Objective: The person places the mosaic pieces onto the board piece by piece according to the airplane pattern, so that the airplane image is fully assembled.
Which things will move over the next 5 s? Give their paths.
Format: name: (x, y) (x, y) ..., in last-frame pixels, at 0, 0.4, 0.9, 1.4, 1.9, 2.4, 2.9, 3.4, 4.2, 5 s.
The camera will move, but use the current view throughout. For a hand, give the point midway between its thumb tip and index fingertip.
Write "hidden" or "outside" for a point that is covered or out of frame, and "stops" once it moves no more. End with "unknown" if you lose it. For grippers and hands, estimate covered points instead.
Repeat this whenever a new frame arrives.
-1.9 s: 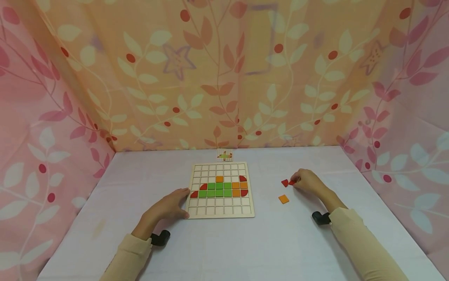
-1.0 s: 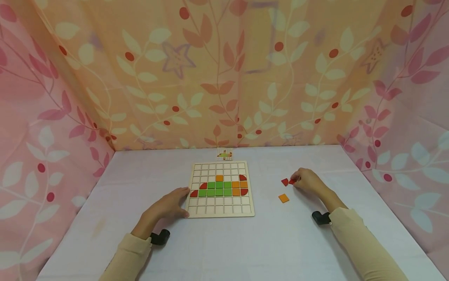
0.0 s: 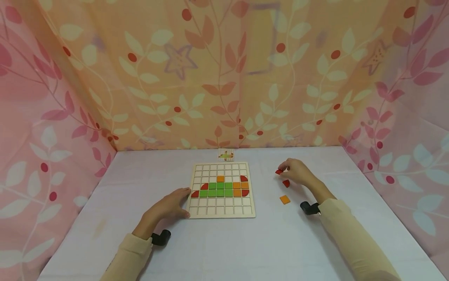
red quarter-circle mosaic piece: (279, 172) (267, 168) (249, 166) (234, 167) (223, 170) stops
right hand: (279, 173) (267, 169) (248, 168) (232, 169) (221, 172) (218, 174) (222, 172) (241, 173) (270, 190) (284, 202)

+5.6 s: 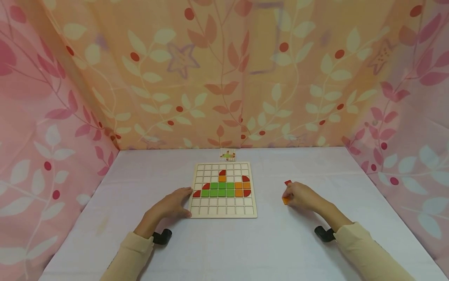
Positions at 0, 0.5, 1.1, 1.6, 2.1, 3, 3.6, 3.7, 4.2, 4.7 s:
orange square mosaic piece: (286, 201) (287, 201) (281, 199) (262, 195) (244, 194) (228, 196) (221, 200) stops
right hand: (286, 203) (286, 203) (281, 202) (260, 198) (242, 197) (225, 199) (218, 203) stops

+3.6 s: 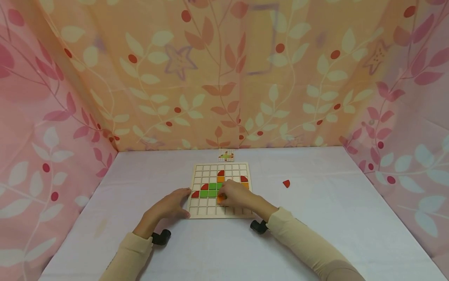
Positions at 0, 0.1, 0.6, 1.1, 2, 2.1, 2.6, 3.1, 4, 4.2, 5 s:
red quarter-circle mosaic piece: (286, 183) (286, 183) (286, 183) (286, 183) (287, 183) (287, 183) (287, 182) (292, 185) (295, 187) (292, 188) (272, 188)
right hand: (217, 203) (217, 203) (217, 203) (218, 203) (260, 185) (266, 185) (283, 187) (292, 189) (294, 191) (292, 190) (271, 191)

